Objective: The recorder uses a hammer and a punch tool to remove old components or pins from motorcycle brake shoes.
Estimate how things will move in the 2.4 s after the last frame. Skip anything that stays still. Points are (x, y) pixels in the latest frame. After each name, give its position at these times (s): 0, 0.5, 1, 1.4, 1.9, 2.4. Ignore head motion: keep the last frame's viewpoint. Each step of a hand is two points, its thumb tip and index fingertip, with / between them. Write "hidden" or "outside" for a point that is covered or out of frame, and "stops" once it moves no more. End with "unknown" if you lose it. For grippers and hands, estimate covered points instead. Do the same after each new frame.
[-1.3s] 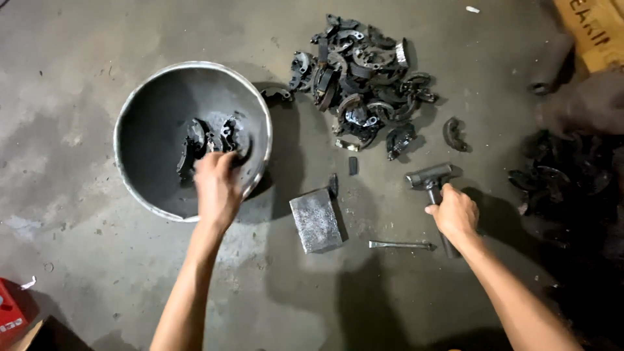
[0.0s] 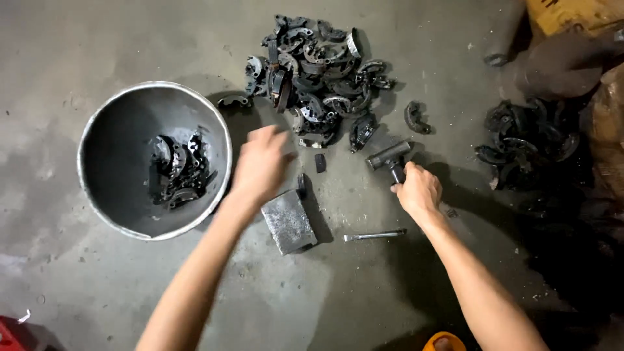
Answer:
black curved brake shoe: hidden (306, 119) (273, 195) (184, 185) (201, 186) (201, 186)
silver-sided brake shoe: hidden hidden (312, 118) (312, 118) (306, 107) (302, 110)
left hand: (293, 155)/(287, 138) (315, 132)/(312, 121) (248, 193)/(245, 180) (193, 199)/(183, 171) (323, 130)/(309, 122) (303, 124)/(301, 112)

